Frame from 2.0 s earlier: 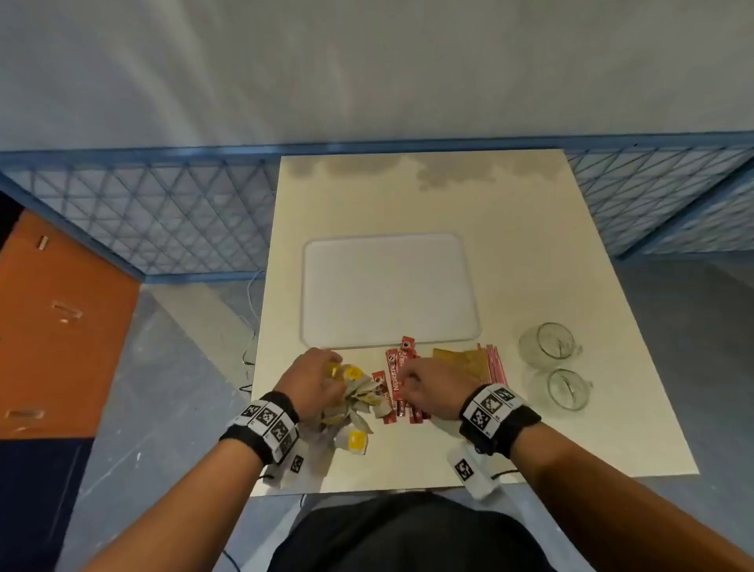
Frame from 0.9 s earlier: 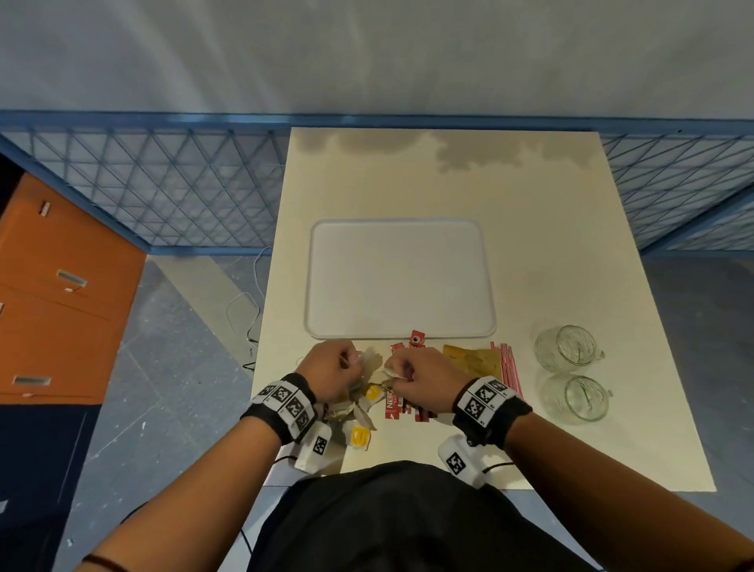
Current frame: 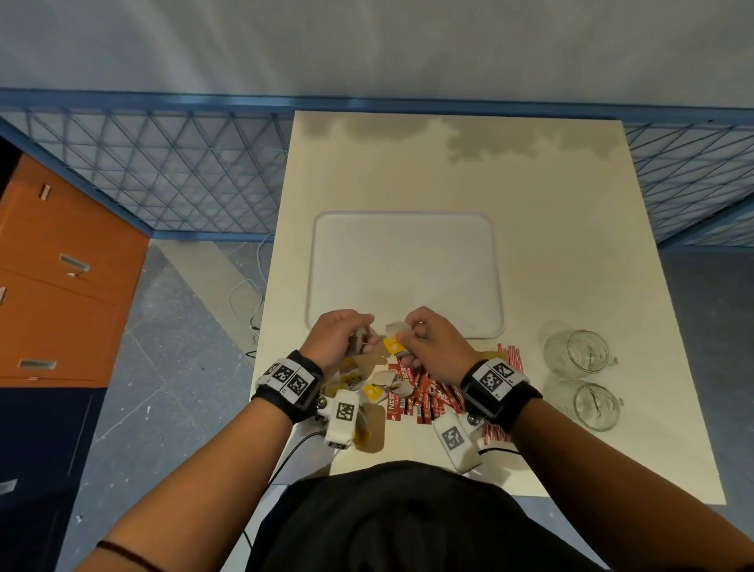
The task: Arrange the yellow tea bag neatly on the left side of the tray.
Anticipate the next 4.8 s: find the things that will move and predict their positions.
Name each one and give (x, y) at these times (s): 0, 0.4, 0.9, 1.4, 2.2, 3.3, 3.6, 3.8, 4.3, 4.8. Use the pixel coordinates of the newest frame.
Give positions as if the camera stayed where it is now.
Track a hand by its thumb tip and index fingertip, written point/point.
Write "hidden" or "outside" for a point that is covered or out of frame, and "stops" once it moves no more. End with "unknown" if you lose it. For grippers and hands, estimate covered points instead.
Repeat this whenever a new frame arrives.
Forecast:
yellow-tagged tea bag: (363, 339) (369, 314) (352, 289) (334, 239) (328, 219) stops
yellow-tagged tea bag: (395, 341) (394, 320) (385, 292) (364, 246) (340, 224) (345, 216) stops
yellow-tagged tea bag: hidden hidden hidden hidden hidden hidden hidden hidden (399, 364) (401, 323)
yellow-tagged tea bag: hidden hidden hidden hidden hidden hidden hidden hidden (368, 355) (361, 322)
left hand: (373, 322)/(366, 336) (371, 325)/(367, 306) (358, 284)/(360, 286) (330, 237)/(329, 235) (324, 215)/(319, 214) (338, 296)/(344, 294) (368, 375)/(361, 362) (358, 381)/(353, 372) (363, 361)/(356, 366) (384, 315)/(387, 322)
right hand: (400, 332)/(404, 330) (403, 305)/(395, 310) (383, 291)/(382, 291) (361, 240)/(372, 251) (339, 216)/(345, 209) (383, 299)/(382, 299) (383, 379)/(383, 359) (383, 397)/(382, 378) (393, 363)/(398, 366) (391, 324)/(390, 324)

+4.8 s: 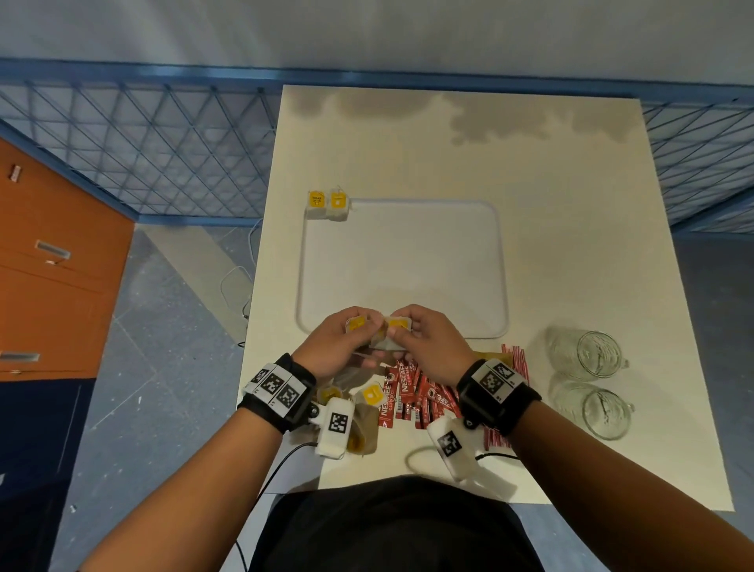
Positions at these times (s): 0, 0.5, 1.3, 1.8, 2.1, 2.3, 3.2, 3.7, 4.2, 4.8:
yellow-tagged tea bag: (399, 326) (378, 280) (359, 209) (356, 207) (357, 200) stops
yellow-tagged tea bag: hidden (360, 286) (335, 216) (332, 211) (339, 213) (337, 210) (310, 220) (313, 216) stops
yellow-tagged tea bag: (356, 324) (343, 287) (315, 211) (313, 205) (319, 210) (315, 210) (274, 209) (298, 210) (329, 209) (329, 214)
left hand: (381, 317)/(384, 323) (371, 292)/(372, 291) (332, 223)/(333, 230) (328, 215)/(332, 215) (336, 215)/(338, 220) (335, 213)/(332, 214) (281, 215)/(290, 209) (299, 214)/(301, 212) (313, 217)/(313, 211) (318, 225)/(317, 220)
right hand: (388, 327)/(387, 326) (374, 277)/(379, 283) (361, 202)/(363, 201) (358, 201)/(365, 205) (349, 193)/(364, 205) (341, 205)/(345, 213) (314, 214)/(319, 222) (317, 203)/(320, 207) (338, 213)/(342, 221) (337, 214)/(340, 218)

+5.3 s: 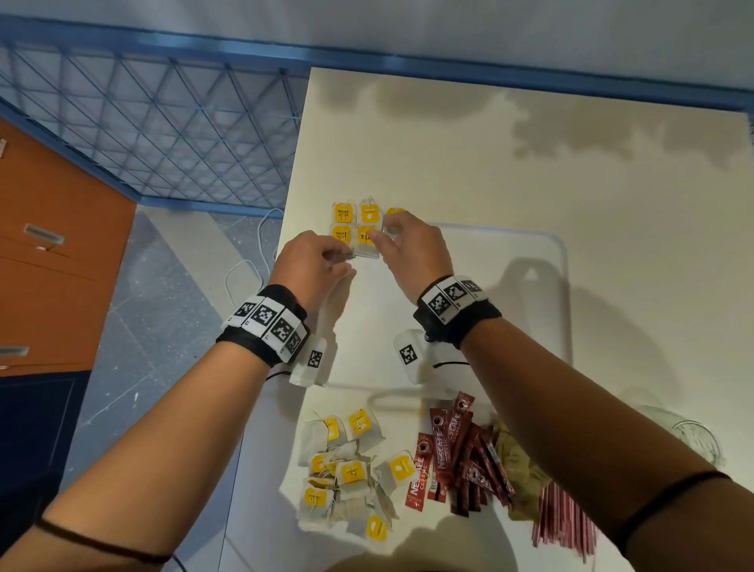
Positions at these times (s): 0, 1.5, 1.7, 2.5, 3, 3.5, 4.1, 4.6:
yellow-tagged tea bag: hidden hidden (393, 469) (395, 436) (406, 403) (428, 379) (406, 324) (406, 252)
bunch of yellow-tagged tea bags: (349, 466) (369, 457) (372, 451) (361, 434) (381, 426) (395, 417) (381, 363) (370, 290)
left hand: (346, 264)/(348, 252) (370, 472)/(381, 445) (377, 458)/(384, 445) (372, 402)/(377, 403) (386, 382)/(405, 376) (404, 375)/(420, 371) (395, 333)/(394, 329) (374, 276)/(378, 278)
right hand: (372, 231)/(383, 225) (403, 466)/(403, 461) (407, 458)/(407, 453) (397, 432)/(404, 435) (401, 401)/(391, 391) (422, 378)/(411, 376) (411, 325)/(409, 313) (412, 253)/(411, 261)

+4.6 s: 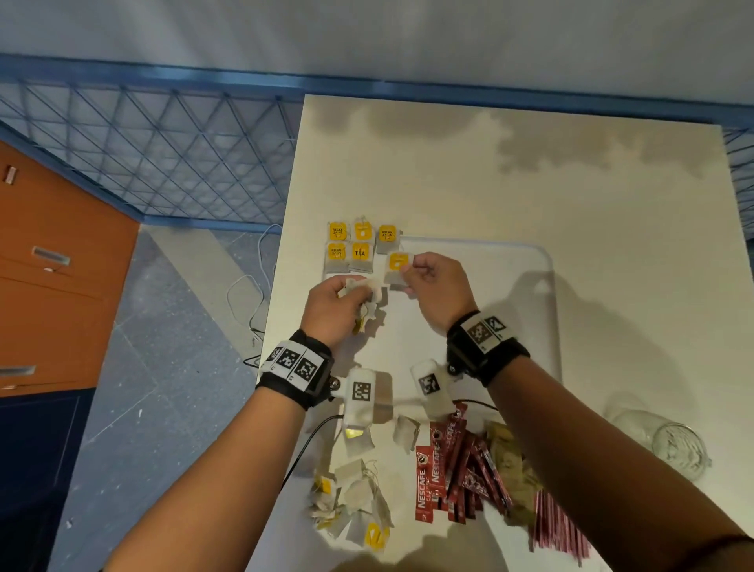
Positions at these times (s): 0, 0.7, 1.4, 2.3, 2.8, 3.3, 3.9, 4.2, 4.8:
yellow-tagged tea bag: (398, 267) (384, 251) stops
yellow-tagged tea bag: hidden (366, 276) (369, 284) (372, 295) (340, 277) (333, 271) stops
yellow-tagged tea bag: hidden hidden hidden hidden hidden hidden (343, 308) (363, 319) (385, 329)
bunch of yellow-tagged tea bags: (364, 304) (356, 297) (355, 309) (347, 320) (315, 312) (306, 309) (329, 311) (349, 325) (364, 334)
left hand: (368, 291)/(371, 293) (364, 279)/(365, 277) (365, 283)/(367, 281) (364, 301)/(364, 297) (319, 281)/(322, 280) (299, 295)/(307, 279) (336, 295)/(334, 284) (362, 300)/(357, 289) (382, 302)/(386, 300)
right hand: (404, 267)/(403, 275) (389, 247)/(395, 249) (374, 283)/(373, 280) (389, 281)/(375, 275) (338, 276)/(345, 275) (334, 268)/(350, 275) (358, 291)/(349, 293) (371, 306)/(374, 305) (394, 306)/(388, 309)

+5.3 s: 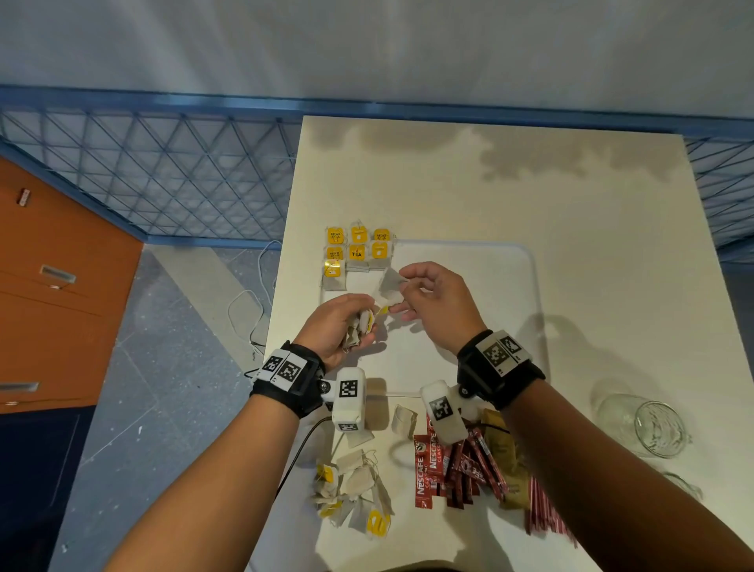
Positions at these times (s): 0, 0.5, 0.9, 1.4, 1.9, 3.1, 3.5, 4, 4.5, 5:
yellow-tagged tea bag: (392, 284) (397, 286) (393, 297) (385, 311) (388, 316) (378, 298) (364, 300) (356, 275) stops
yellow-tagged tea bag: hidden hidden hidden hidden hidden hidden hidden (334, 307) (348, 305) (352, 301)
bunch of yellow-tagged tea bags: (359, 328) (359, 340) (360, 330) (360, 330) (359, 324) (355, 320) (342, 317) (323, 316) (320, 307) (335, 313)
left hand: (371, 303)/(375, 303) (380, 327)/(393, 301) (378, 308)/(381, 301) (377, 305)/(381, 307) (379, 301)/(378, 300) (368, 295)/(372, 293) (353, 295)/(356, 297) (327, 306)/(334, 291) (340, 307)/(336, 290) (347, 293)/(344, 287)
right hand: (404, 284)/(399, 276) (408, 286)/(404, 276) (406, 300)/(393, 283) (393, 309)/(391, 310) (388, 308)/(382, 308) (386, 293)/(380, 296) (365, 296)/(363, 295) (357, 270)/(357, 270) (351, 263)/(358, 259) (359, 299)/(364, 306)

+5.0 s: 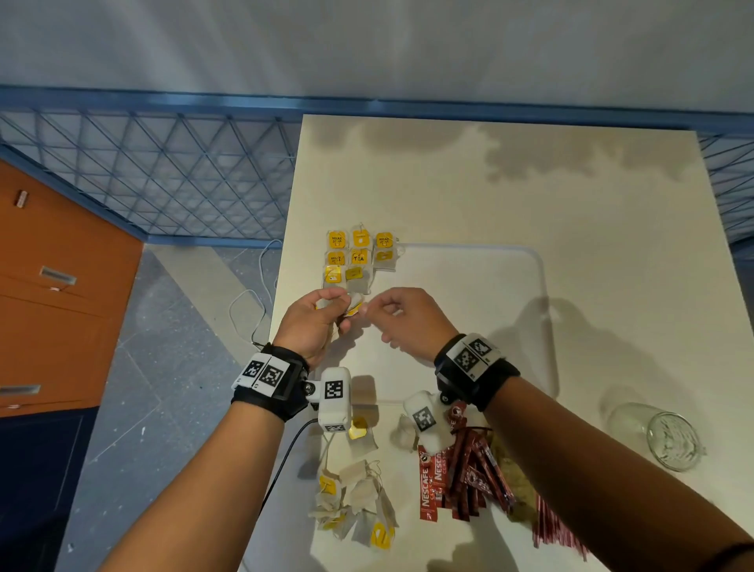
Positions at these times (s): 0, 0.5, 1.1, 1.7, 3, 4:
yellow-tagged tea bag: (355, 309) (384, 308) (389, 295) (380, 278) stops
yellow-tagged tea bag: hidden hidden hidden hidden (361, 327) (355, 305)
bunch of yellow-tagged tea bags: (337, 321) (354, 332) (359, 313) (346, 300) (346, 314) (328, 320)
left hand: (349, 300)/(346, 294) (372, 307)/(372, 305) (381, 308)/(378, 303) (361, 300)/(361, 294) (348, 299)/(351, 291) (349, 309)/(352, 309)
right hand: (362, 307)/(367, 314) (394, 305)/(392, 307) (388, 295)/(388, 298) (380, 276)/(386, 269) (372, 322)/(373, 323) (360, 306)/(363, 310)

